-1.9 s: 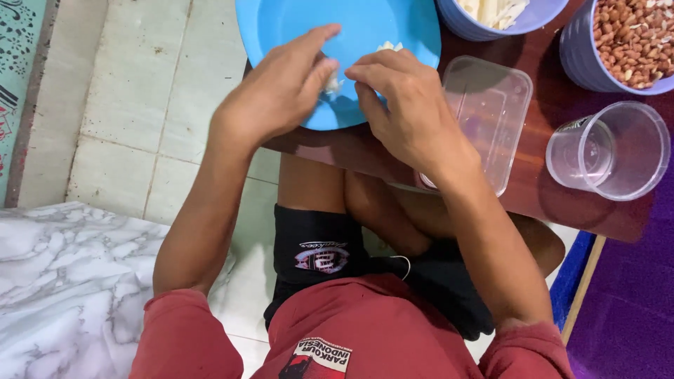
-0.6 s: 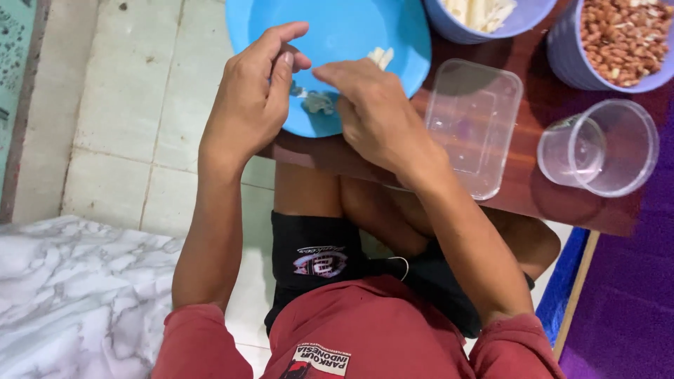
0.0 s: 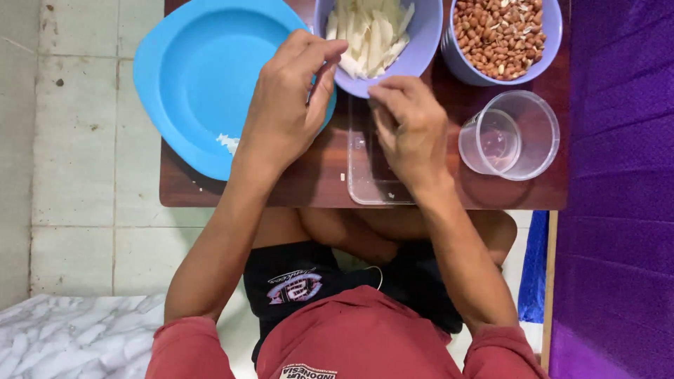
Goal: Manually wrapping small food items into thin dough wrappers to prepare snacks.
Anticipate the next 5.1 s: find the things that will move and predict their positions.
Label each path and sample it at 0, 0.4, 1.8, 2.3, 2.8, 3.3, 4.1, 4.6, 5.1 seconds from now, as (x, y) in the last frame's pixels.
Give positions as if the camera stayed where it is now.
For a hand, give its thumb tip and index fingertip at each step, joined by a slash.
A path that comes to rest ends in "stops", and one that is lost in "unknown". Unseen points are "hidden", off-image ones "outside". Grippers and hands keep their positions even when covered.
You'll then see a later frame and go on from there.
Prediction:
purple bowl of dough wrappers: (379, 34) (379, 34) (379, 34) (379, 34) (379, 34) (379, 34) (379, 34) (388, 47) (381, 62)
small dough wrapper scrap: hidden hidden hidden (358, 78) (230, 148) (219, 144) hidden hidden hidden
left hand: (331, 67)/(346, 46) (360, 48)/(367, 13) (390, 34)/outside (357, 91)/(358, 75) (225, 144)/(230, 150) (215, 137)/(222, 133) (205, 95)/(217, 75) (334, 60)/(340, 21) (332, 75)/(335, 25)
right hand: (373, 97)/(372, 87) (377, 107)/(373, 96) (412, 14)/outside (363, 79)/(367, 74) (226, 137)/(231, 142) (232, 141)/(248, 153) (284, 115)/(261, 95) (400, 56)/(385, 45) (401, 33)/(400, 36)

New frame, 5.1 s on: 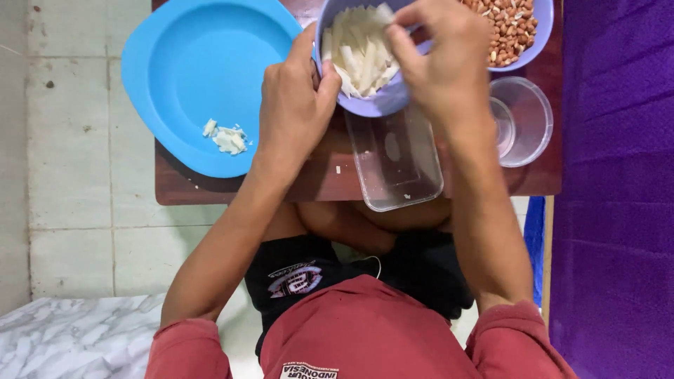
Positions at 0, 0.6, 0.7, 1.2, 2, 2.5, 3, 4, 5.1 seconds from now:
purple bowl of dough wrappers: (373, 55) (377, 57) (378, 55) (378, 43) (358, 45) (358, 45) (380, 53) (380, 63) (381, 50)
small curled dough wrapper piece: hidden hidden hidden (415, 42) (214, 130) (221, 125) (227, 121) stops
bunch of thin dough wrappers: (360, 47) (360, 47) (360, 47) (360, 47) (360, 47) (360, 47) (360, 47) (367, 53) (396, 24)
left hand: (324, 69)/(325, 19) (326, 64)/(332, 17) (329, 63)/(333, 18) (327, 39)/(328, 36) (188, 122)/(203, 111) (245, 78)/(252, 71) (330, 67)/(337, 37) (338, 76)/(331, 31) (332, 65)/(341, 36)
right hand: (391, 24)/(390, 27) (423, 53)/(421, 57) (414, 49)/(416, 58) (410, 54)/(406, 53) (234, 138)/(250, 137) (351, 51)/(333, 44) (409, 66)/(398, 70) (384, 51)/(404, 39) (424, 3)/(430, 16)

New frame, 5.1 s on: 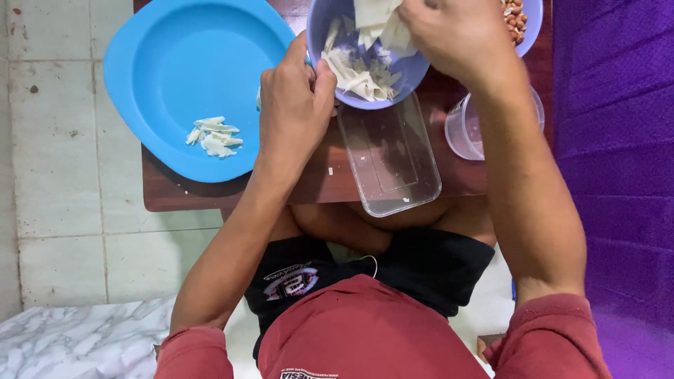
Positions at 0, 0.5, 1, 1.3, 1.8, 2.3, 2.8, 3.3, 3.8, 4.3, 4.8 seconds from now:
purple bowl of dough wrappers: (368, 48) (365, 44) (375, 39) (375, 39) (375, 39) (374, 36) (377, 61) (377, 52) (379, 42) stops
bunch of thin dough wrappers: (381, 21) (378, 19) (374, 16) (368, 14) (384, 12) (382, 24) (372, 55) stops
rolled dough wrapper: hidden hidden hidden hidden hidden hidden hidden hidden (442, 23) (437, 17) (273, 89)
curled dough wrapper: hidden hidden hidden hidden hidden hidden hidden hidden hidden (376, 39) (140, 71)
left hand: (318, 65)/(326, 35) (320, 55)/(327, 54) (358, 3)/outside outside (351, 2)/outside (312, 22)/(316, 7) (320, 45)/(325, 9) (323, 35)/(331, 5) (362, 32)/outside (377, 50)/(387, 42) (169, 58)/(176, 81)

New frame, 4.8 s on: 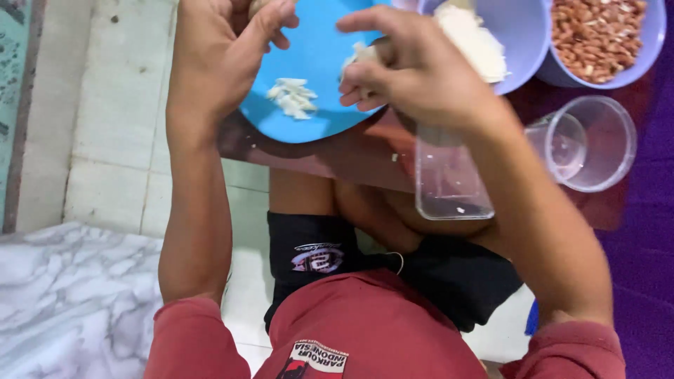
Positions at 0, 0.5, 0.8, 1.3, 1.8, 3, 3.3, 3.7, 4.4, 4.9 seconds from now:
rolled dough wrapper: (377, 53) hidden hidden hidden hidden hidden hidden hidden (353, 65) (353, 65)
curled dough wrapper: (261, 5) (232, 39) (261, 50) (231, 49) (252, 51) (286, 66) (297, 67) (347, 81) (453, 123) (424, 146)
torn dough wrapper strip: hidden hidden (281, 55) (289, 76) hidden hidden hidden hidden hidden hidden
left hand: outside/(288, 24) (242, 49)/(247, 30) (271, 60)/(279, 50) (244, 55)/(256, 37) (244, 59)/(261, 38) (266, 70)/(280, 73) (282, 76)/(289, 78) (332, 95)/(340, 90) (428, 126)/(453, 119) (427, 133)/(429, 122)
right hand: (348, 66)/(341, 37) (310, 54)/(292, 49) (287, 46)/(290, 49) (303, 67)/(288, 69) (286, 65)/(274, 39) (273, 67)/(288, 31) (294, 69)/(307, 38) (347, 101)/(364, 48) (466, 130)/(477, 124) (432, 136)/(433, 121)

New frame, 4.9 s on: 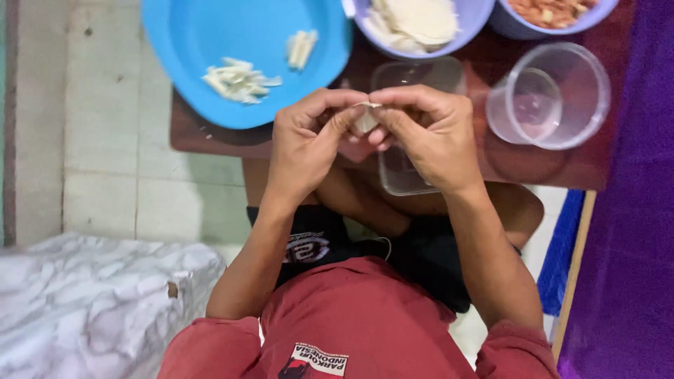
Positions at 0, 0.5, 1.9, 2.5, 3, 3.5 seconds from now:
left hand: (361, 103)/(364, 91) (129, 58)/(133, 36) (171, 69)/(164, 40) (173, 65)/(164, 36) (172, 64)/(158, 33) (163, 52)/(148, 23)
right hand: (374, 107)/(373, 92) (241, 58)/(224, 48) (193, 43)/(226, 60) (214, 77)/(218, 75) (216, 82)/(229, 88) (212, 77)/(221, 76)

